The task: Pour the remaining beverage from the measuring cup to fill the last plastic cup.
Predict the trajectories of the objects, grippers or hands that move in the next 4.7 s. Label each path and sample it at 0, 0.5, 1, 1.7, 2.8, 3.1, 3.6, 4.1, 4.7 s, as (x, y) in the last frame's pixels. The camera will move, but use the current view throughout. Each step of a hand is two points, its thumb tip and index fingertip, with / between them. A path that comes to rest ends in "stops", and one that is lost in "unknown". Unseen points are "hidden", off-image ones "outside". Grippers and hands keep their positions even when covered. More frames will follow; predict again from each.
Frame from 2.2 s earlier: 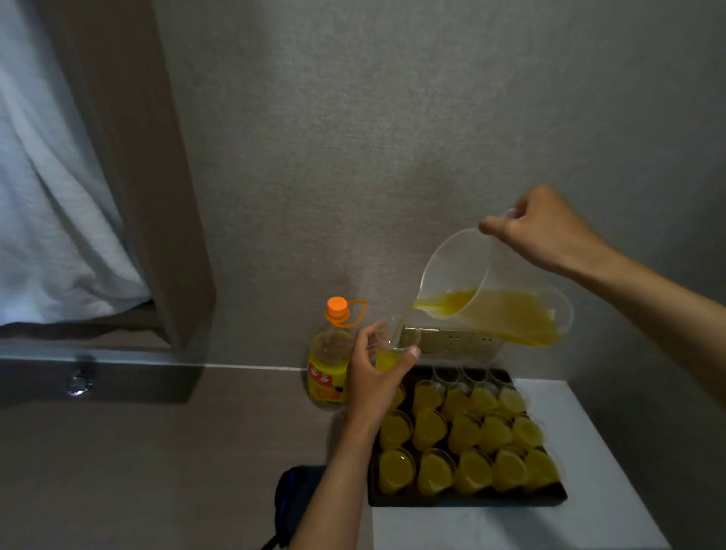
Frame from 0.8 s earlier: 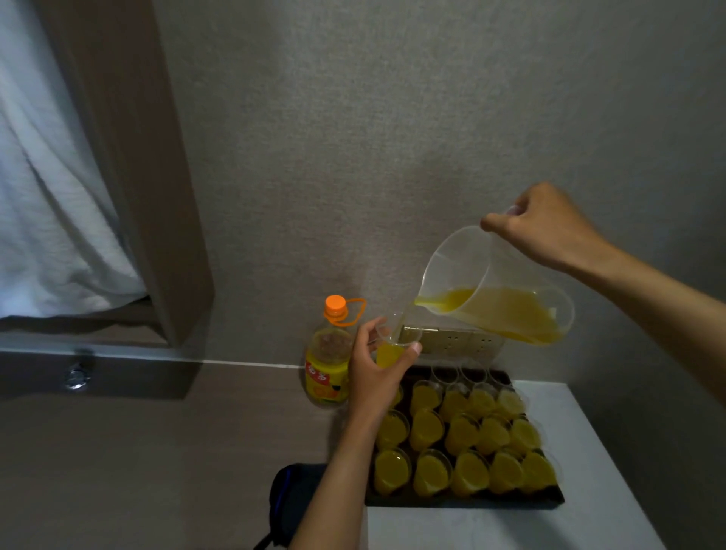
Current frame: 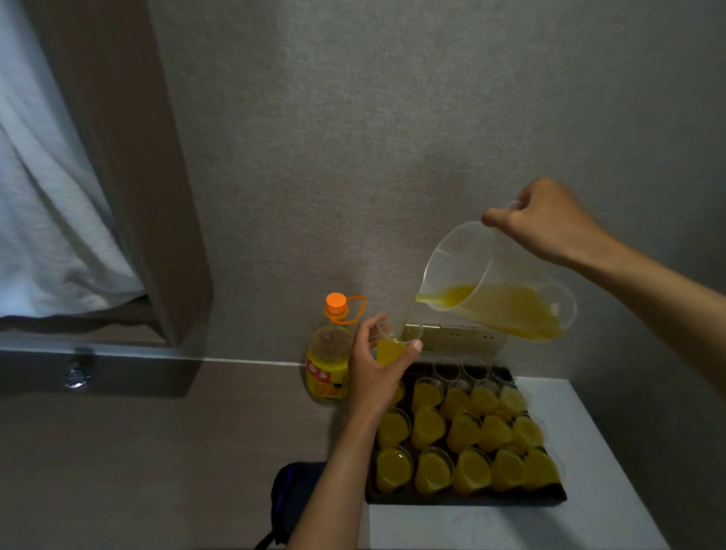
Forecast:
clear plastic measuring jug: (497, 282) (495, 284) (488, 290) (482, 301) (512, 324) (514, 327) (507, 331) (514, 336) (522, 339)
small clear plastic cup: (395, 341) (395, 340) (398, 337) (397, 339) (438, 335) (435, 342) (428, 346) (424, 352) (416, 367)
left hand: (419, 344)/(391, 317) (418, 344)/(391, 317) (421, 341)/(393, 315) (418, 337)/(394, 314) (454, 332)/(430, 314) (450, 344)/(430, 320) (453, 355)/(424, 332) (439, 361)/(417, 337) (431, 370)/(405, 349)
right hand: (482, 214)/(510, 234) (477, 215)/(509, 233) (476, 222)/(507, 238) (504, 232)/(523, 256) (570, 291)/(559, 312) (570, 299)/(553, 319) (561, 307)/(545, 335) (563, 316)/(552, 342) (568, 326)/(564, 349)

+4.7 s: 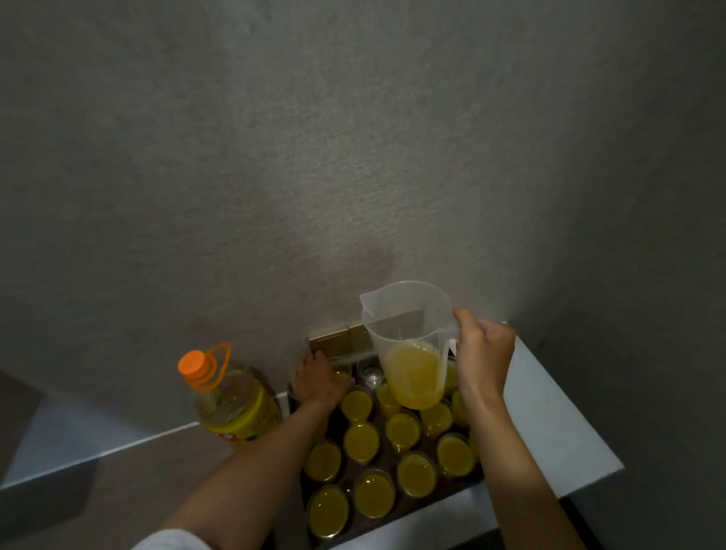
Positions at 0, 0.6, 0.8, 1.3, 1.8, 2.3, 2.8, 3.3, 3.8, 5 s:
clear plastic measuring jug: (410, 344) (419, 338) (423, 340) (432, 345) (445, 341) (450, 342) (448, 343) (435, 343) (406, 350) (328, 366)
small clear plastic cup: (338, 378) (343, 377) (344, 377) (347, 377) hidden hidden hidden hidden hidden (330, 397)
small clear plastic cup: (371, 375) (371, 375) (371, 375) (371, 375) (371, 375) (371, 375) (376, 365) (373, 348) (340, 345) (255, 375)
left hand: (354, 376)/(323, 360) (355, 377)/(320, 365) (358, 378)/(320, 364) (354, 369)/(334, 360) (373, 386)/(386, 346) (374, 385)/(386, 346) (381, 380)/(383, 347) (398, 362)/(385, 330) (367, 351)/(323, 324) (286, 373)/(246, 349)
right hand: (457, 309)/(455, 343) (465, 305)/(461, 339) (468, 308)/(469, 344) (477, 315)/(480, 350) (491, 311)/(491, 351) (495, 313)/(492, 348) (493, 312)/(492, 346) (478, 312)/(482, 348) (450, 313)/(450, 351) (331, 274)/(362, 312)

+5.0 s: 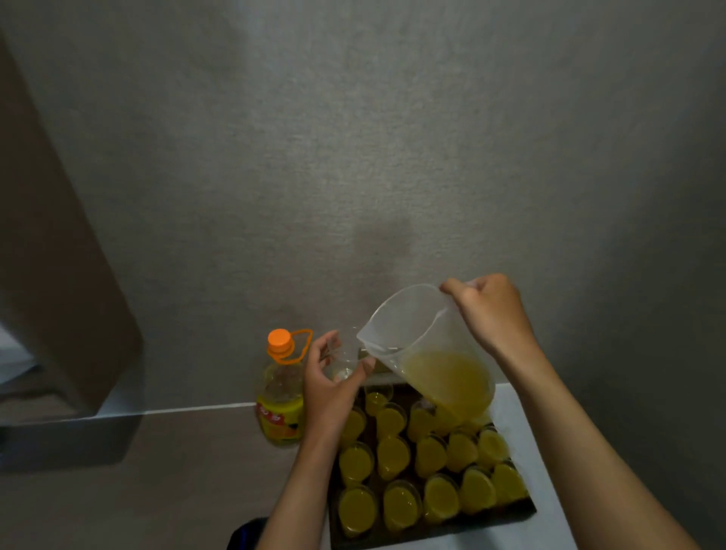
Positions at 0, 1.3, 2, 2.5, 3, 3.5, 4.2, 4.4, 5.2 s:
clear plastic measuring jug: (431, 349) (425, 321) (429, 325) (421, 321) (419, 315) (421, 311) (419, 310) (415, 314) (424, 312)
small clear plastic cup: (345, 355) (331, 354) (331, 366) (324, 371) (322, 370) (324, 368) (326, 365) (327, 365) (336, 369)
left hand: (371, 359)/(341, 333) (360, 354)/(327, 327) (360, 367)/(328, 341) (355, 375)/(324, 344) (353, 373)/(319, 343) (352, 369)/(320, 340) (355, 365)/(323, 338) (354, 365)/(325, 337) (359, 371)/(328, 339)
right hand: (443, 283)/(473, 311) (406, 247)/(435, 262) (399, 247)/(430, 267) (393, 240)/(423, 257) (387, 233)/(415, 252) (390, 228)/(420, 247) (394, 227)/(428, 243) (395, 233)/(430, 247) (466, 247)/(471, 267)

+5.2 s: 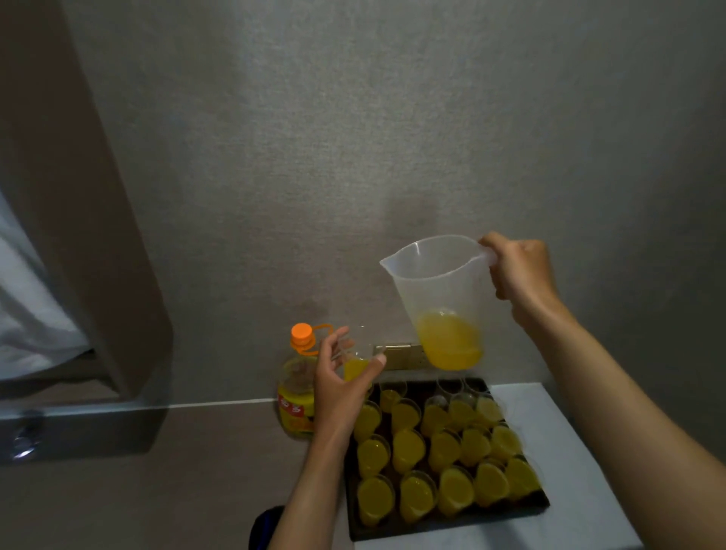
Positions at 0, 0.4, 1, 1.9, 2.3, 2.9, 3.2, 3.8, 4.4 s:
clear plastic measuring jug: (441, 301) (457, 304) (494, 330) (527, 346) (535, 355) (535, 363) (533, 361) (527, 360) (542, 364)
small clear plastic cup: (358, 355) (376, 362) (414, 364) (425, 361) (430, 376) (425, 385) (423, 388) hidden hidden
left hand: (380, 358)/(351, 328) (391, 359)/(362, 334) (424, 369)/(402, 346) (433, 372)/(430, 339) (422, 386)/(434, 357) (417, 389)/(432, 371) (419, 394)/(434, 373) (437, 387)/(457, 368) (444, 398)/(465, 375)
right hand: (480, 240)/(484, 258) (512, 266)/(509, 289) (547, 313)/(531, 332) (571, 337)/(568, 362) (579, 350)/(583, 373) (583, 355)/(570, 382) (577, 353)/(568, 380) (572, 353)/(564, 381) (586, 360)/(579, 389)

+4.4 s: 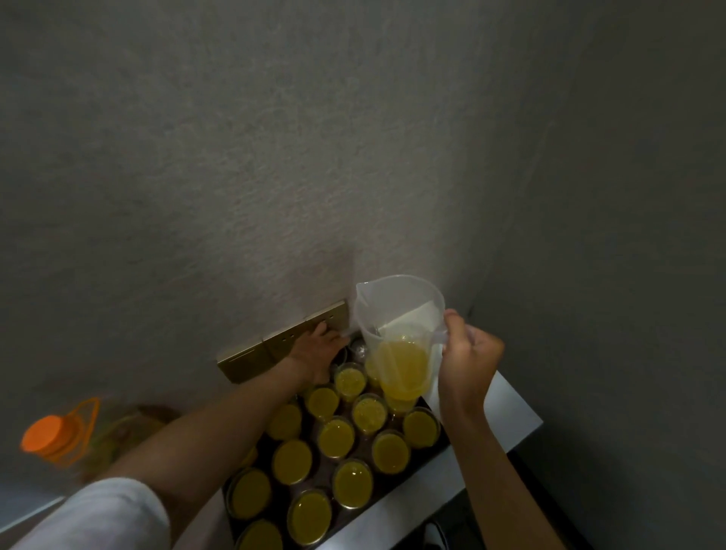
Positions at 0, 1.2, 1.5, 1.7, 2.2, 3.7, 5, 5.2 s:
clear plastic measuring jug: (400, 336) (372, 352) (330, 375) (299, 392) (252, 433) (178, 474) (188, 456) (180, 462)
small clear plastic cup: (349, 350) (314, 341) (277, 366) (246, 376) (194, 432) (133, 474) (142, 487) (145, 485)
left hand: (329, 376)/(348, 336) (332, 362)/(320, 322) (312, 378)/(270, 341) (272, 385)/(226, 360) (224, 432)/(162, 420) (152, 488)/(89, 455) (163, 496)/(100, 465) (166, 497)/(102, 463)
right hand: (448, 314)/(445, 355) (421, 322)/(418, 364) (385, 332)/(382, 383) (354, 340)/(353, 395) (300, 369)/(308, 414) (123, 365)/(172, 405) (94, 361)/(149, 391) (88, 364)/(136, 397)

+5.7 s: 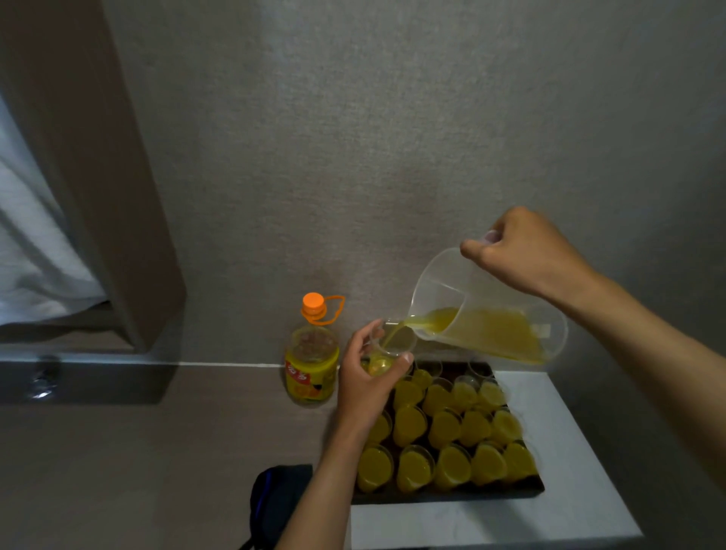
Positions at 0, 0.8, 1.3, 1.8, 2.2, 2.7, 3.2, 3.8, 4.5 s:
clear plastic measuring jug: (485, 310) (477, 301) (479, 297) (483, 291) (484, 289) (486, 292) (482, 298) (469, 323) (480, 320)
small clear plastic cup: (388, 347) (383, 347) (383, 349) (383, 347) (384, 346) (384, 347) (384, 348) (388, 351) (404, 348)
right hand: (465, 242)/(497, 259) (457, 235)/(492, 247) (459, 230)/(494, 242) (460, 226)/(491, 239) (462, 225)/(495, 236) (461, 227)/(495, 239) (460, 234)/(493, 246) (466, 258)/(493, 277) (517, 268)/(525, 299)

